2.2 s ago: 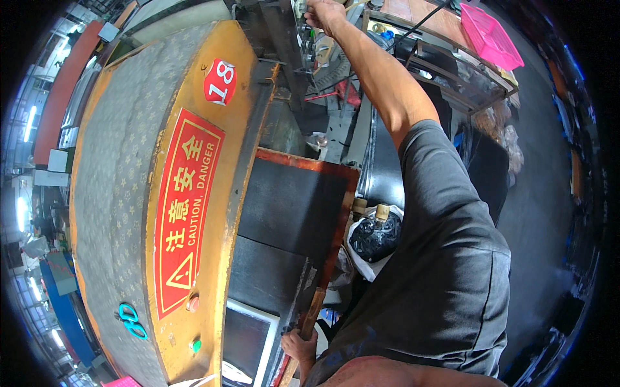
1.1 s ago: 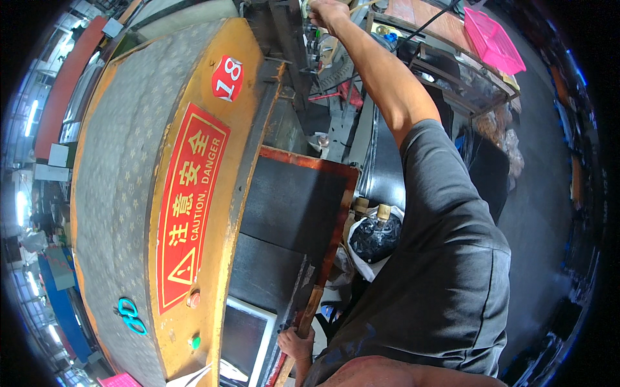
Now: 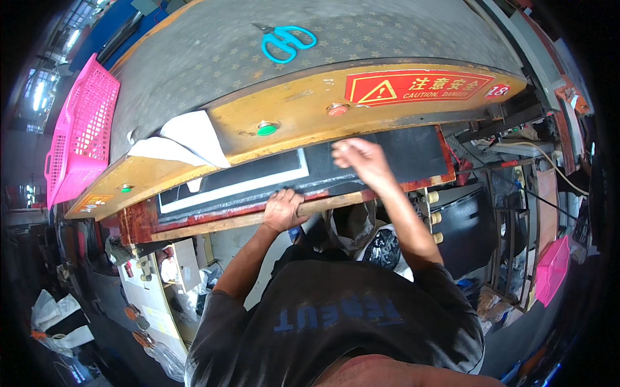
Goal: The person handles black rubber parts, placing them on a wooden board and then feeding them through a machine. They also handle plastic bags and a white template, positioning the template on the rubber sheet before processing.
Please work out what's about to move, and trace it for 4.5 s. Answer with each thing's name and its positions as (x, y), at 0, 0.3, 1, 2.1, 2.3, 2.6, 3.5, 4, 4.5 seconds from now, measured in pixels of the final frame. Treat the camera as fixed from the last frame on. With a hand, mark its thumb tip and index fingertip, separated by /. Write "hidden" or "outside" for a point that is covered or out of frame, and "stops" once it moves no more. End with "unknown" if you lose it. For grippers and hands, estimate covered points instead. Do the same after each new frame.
white sole-shaped cutting template: (195, 183) hidden hidden (183, 212) (186, 224) (182, 241) (212, 301) (201, 240) (182, 213)
red-brown wooden sliding board: (286, 179) (287, 170) (304, 154) (275, 209) (275, 209) (275, 209) (275, 209) (275, 209) (275, 190)
black rubber sheet: (237, 179) hidden hidden (219, 222) (219, 222) (219, 222) (219, 222) (219, 222) (222, 200)
left hand: (308, 214)/(301, 201) (305, 192)/(297, 175) (302, 184)/(294, 170) (191, 224)/(196, 224) (200, 233)/(204, 233) (222, 258)/(216, 249) (261, 295)/(262, 291) (230, 276)/(232, 275) (221, 245)/(226, 246)
right hand: (343, 145)/(336, 145) (266, 136)/(262, 138) (310, 168)/(314, 166) (207, 219)/(214, 193) (210, 231)/(215, 205) (217, 229)/(224, 207) (276, 298)/(289, 270) (237, 233)/(240, 213) (260, 201)/(268, 188)

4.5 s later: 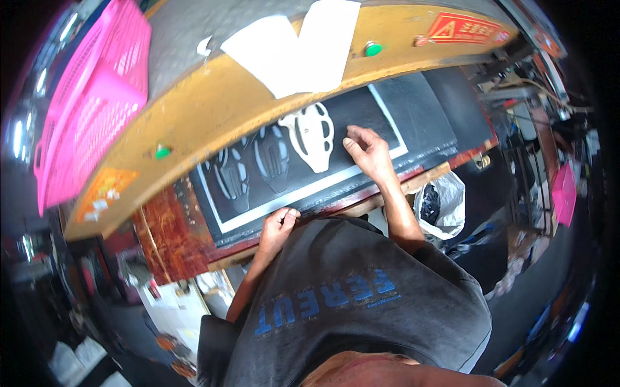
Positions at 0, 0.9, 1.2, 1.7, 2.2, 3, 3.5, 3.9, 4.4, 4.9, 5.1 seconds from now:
white sole-shaped cutting template: (311, 134) (311, 134) (311, 134) (311, 134) (322, 143) (352, 123) hidden hidden hidden (392, 186) (423, 218)
red-brown wooden sliding board: (315, 160) (312, 137) (305, 135) (307, 158) (312, 176) (312, 176) (325, 178) (347, 163) (331, 172) (337, 189) (337, 189)
black rubber sheet: (295, 153) hidden hidden (290, 140) (303, 176) stops
left hand: (295, 213)/(298, 216) (287, 149)/(278, 150) (288, 147)/(280, 149) (287, 167)/(288, 173) (322, 198)/(318, 203) (326, 198)/(317, 204) (334, 195)/(324, 193) (331, 189)/(316, 185) (342, 202)/(332, 202) (375, 218)/(367, 222) (378, 234)/(371, 237)
right hand: (347, 141)/(350, 129) (332, 122)/(336, 116) (333, 123)/(336, 123) (334, 152)/(339, 134) (333, 156)/(330, 132) (350, 150)/(362, 126) (380, 125)/(402, 100) (361, 171)/(367, 148) (369, 181)/(371, 176) (369, 194)/(375, 165) (401, 194)/(399, 168)

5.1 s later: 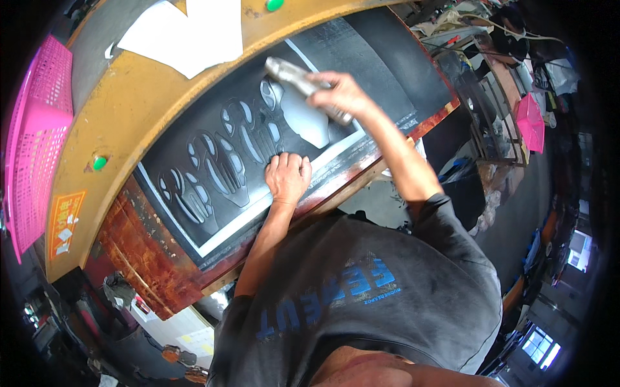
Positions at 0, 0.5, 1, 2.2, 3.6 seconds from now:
white sole-shaped cutting template: (308, 90) (457, 122) (437, 137) (371, 81) (357, 72)
black rubber sheet: (240, 140) (240, 140) (240, 140) (240, 140) (224, 138)
left hand: (305, 160)/(298, 166) (298, 158)/(291, 165) (293, 157)/(286, 164) (294, 158)/(289, 164) (172, 225)/(167, 225)
right hand: (312, 105)/(306, 81) (474, 131)/(449, 110) (456, 142)/(432, 129) (369, 104)/(374, 86) (341, 47)/(343, 44)

